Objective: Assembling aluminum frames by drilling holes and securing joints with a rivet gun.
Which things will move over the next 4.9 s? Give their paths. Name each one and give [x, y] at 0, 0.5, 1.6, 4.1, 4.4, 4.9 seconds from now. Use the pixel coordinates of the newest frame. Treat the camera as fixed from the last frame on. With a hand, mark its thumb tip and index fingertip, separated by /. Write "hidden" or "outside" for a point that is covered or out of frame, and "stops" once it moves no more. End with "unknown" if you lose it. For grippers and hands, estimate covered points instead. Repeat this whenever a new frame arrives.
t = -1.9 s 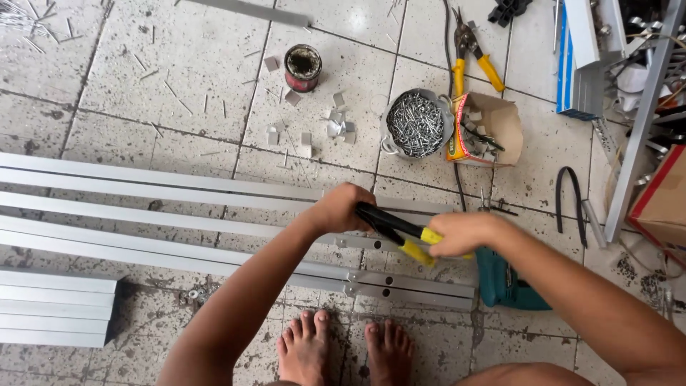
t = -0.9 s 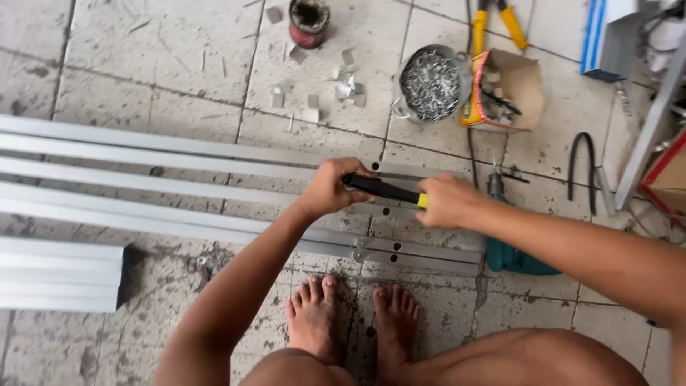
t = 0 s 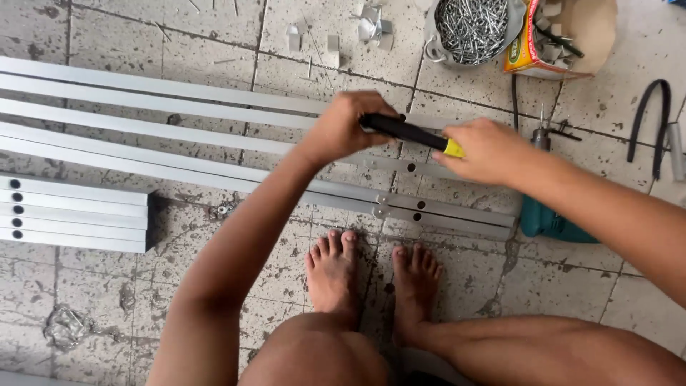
rivet gun with yellow grips: [416, 134] [479, 88] [422, 126] [360, 258] [361, 255] [352, 246]
long aluminum bar: [253, 116] [260, 124] [272, 120] [260, 149] stops
small silver rivet: hidden hidden hidden hidden [407, 192] [392, 183]
left hand: [392, 144]/[396, 125] [352, 127]/[347, 110] [367, 139]/[361, 133] [392, 277]/[378, 245] [395, 269]/[378, 241] [393, 253]/[373, 226]
right hand: [445, 162]/[450, 152] [495, 135]/[487, 105] [439, 156]/[435, 140] [477, 71]/[473, 65] [410, 202]/[404, 180] [432, 232]/[400, 155]

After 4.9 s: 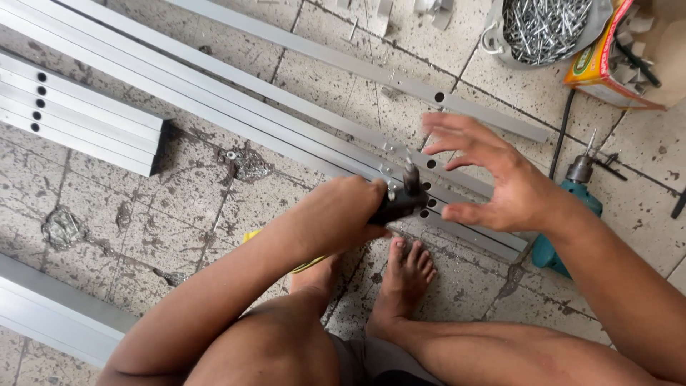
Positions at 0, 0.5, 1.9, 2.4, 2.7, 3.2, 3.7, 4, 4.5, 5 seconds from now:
rivet gun with yellow grips: [348, 217] [453, 155] [453, 127] [450, 123] [450, 106] [449, 107] [451, 111] [459, 119] [463, 121] [476, 131]
long aluminum bar: [300, 45] [300, 45] [317, 43] [314, 43] [308, 42] [302, 45] [305, 42] [307, 46] [306, 44] [308, 53]
small silver rivet: [408, 162] [396, 107] hidden hidden hidden hidden hidden hidden hidden hidden
left hand: [389, 235]/[376, 202] [478, 181]/[464, 139] [404, 77]/[397, 78] [403, 76]/[400, 67] [399, 80]/[401, 56] [387, 87]/[390, 66] [424, 111]/[436, 95] [422, 116]/[437, 104] [427, 120]/[441, 102] [436, 124]/[441, 117]
right hand: [437, 220]/[425, 127] [419, 200]/[416, 189] [463, 156]/[453, 175] [466, 141]/[458, 169] [468, 128]/[492, 160] [463, 122]/[487, 163] [456, 128]/[478, 155] [488, 173]/[517, 182] [476, 173]/[506, 172] [517, 177]/[543, 180]

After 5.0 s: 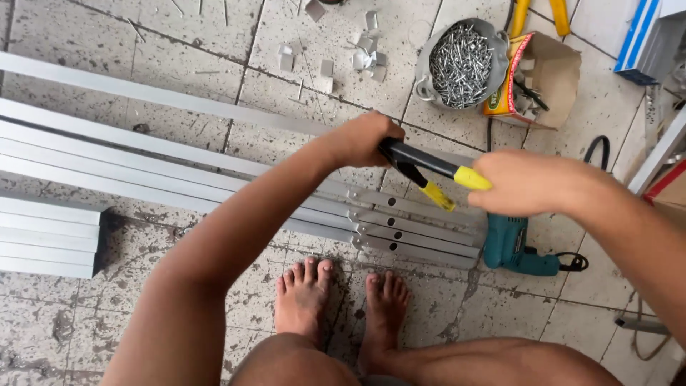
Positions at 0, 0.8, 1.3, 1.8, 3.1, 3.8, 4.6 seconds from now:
rivet gun with yellow grips: [427, 169] [436, 163] [406, 161] [405, 158] [484, 115] [453, 140] [465, 149]
long aluminum bar: [257, 117] [265, 120] [265, 118] [253, 117] [235, 137] [270, 135] [287, 112]
left hand: [390, 165]/[393, 159] [392, 164]/[406, 147] [382, 164]/[392, 151] [383, 166]/[387, 150] unknown
right hand: [468, 206]/[489, 206] [465, 184]/[485, 184] [426, 195]/[420, 181] [423, 194]/[434, 187] [502, 174]/[494, 150] [471, 171]/[480, 146] [363, 154]/[369, 157]

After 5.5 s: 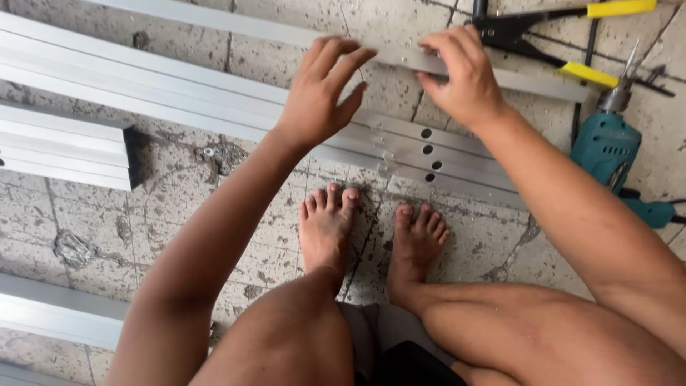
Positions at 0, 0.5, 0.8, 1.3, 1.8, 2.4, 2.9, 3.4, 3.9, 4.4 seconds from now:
long aluminum bar: [273, 31] [542, 97] [542, 97] [542, 97] [542, 97] [542, 97] [542, 97] hidden hidden hidden
long aluminum bar: [257, 91] [273, 101] [296, 81] [481, 111] stops
long aluminum bar: [253, 106] [268, 114] [289, 89] [477, 111] stops
long aluminum bar: [249, 119] [263, 126] [283, 98] [309, 100] stops
long aluminum bar: [244, 131] [256, 132] [272, 101] [286, 108] [285, 123] [289, 121] [292, 122] [292, 122] [287, 141] [287, 141]
left hand: [366, 86]/[374, 59] [375, 176]/[380, 107] [377, 133]/[367, 78] [376, 139]/[384, 126] [382, 146]/[388, 131] [393, 148]/[389, 147] [388, 140]/[381, 143] [385, 142]/[391, 137] [380, 139]/[388, 122] [398, 128]/[396, 127]
right hand: [414, 73]/[422, 48] [405, 188]/[418, 134] [405, 140]/[429, 100] [404, 144]/[416, 140] [430, 151]/[436, 134] [389, 151]/[399, 137] [398, 147]/[401, 136] [401, 149]/[402, 137] [408, 132]/[414, 119] [400, 130]/[409, 118]

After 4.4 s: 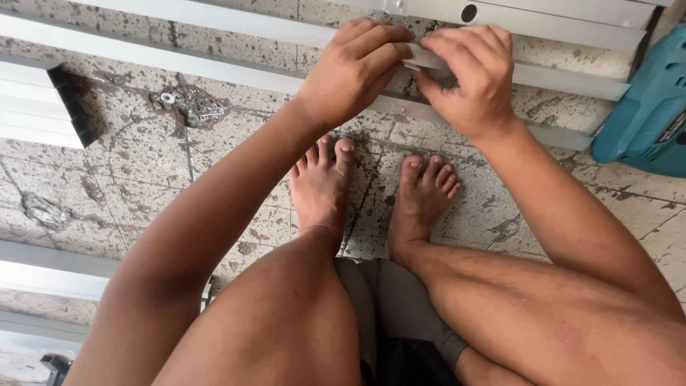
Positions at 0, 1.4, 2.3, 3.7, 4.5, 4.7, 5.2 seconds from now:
long aluminum bar: [525, 23] [525, 23] [525, 23] [525, 23] outside outside outside
long aluminum bar: [279, 28] [278, 33] [273, 28] [272, 31] [250, 56] stops
left hand: [407, 60]/[404, 59] [405, 69]/[408, 40] [401, 58]/[403, 41] [410, 60]/[402, 56] [394, 11]/[388, 13] [405, 22]/[400, 28] [405, 39]/[398, 10]
right hand: [410, 62]/[422, 44] [408, 63]/[419, 41] [411, 60]/[420, 67] [412, 65]/[416, 52] [413, 26]/[414, 11] [425, 38]/[426, 24] [408, 31]/[415, 35]

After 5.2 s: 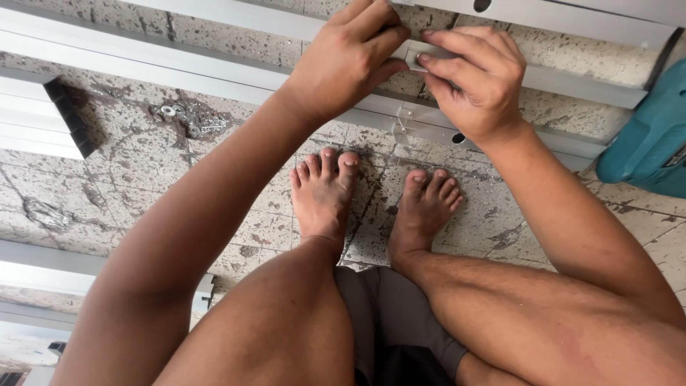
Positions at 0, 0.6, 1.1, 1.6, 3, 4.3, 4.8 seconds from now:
long aluminum bar: [557, 17] [557, 17] [557, 17] outside [284, 1] stops
long aluminum bar: [273, 21] [267, 17] [262, 29] [259, 54] stops
left hand: [411, 64]/[406, 35] [410, 57]/[408, 36] [401, 83]/[408, 53] [414, 12]/[402, 17] [422, 35]/[408, 40] [406, 44]/[416, 17] [405, 46]/[411, 16]
right hand: [415, 57]/[422, 61] [414, 56]/[424, 65] [424, 81]/[441, 43] [450, 40]/[452, 24] [420, 43]/[432, 47] [423, 46]/[431, 45] [428, 46]/[433, 45]

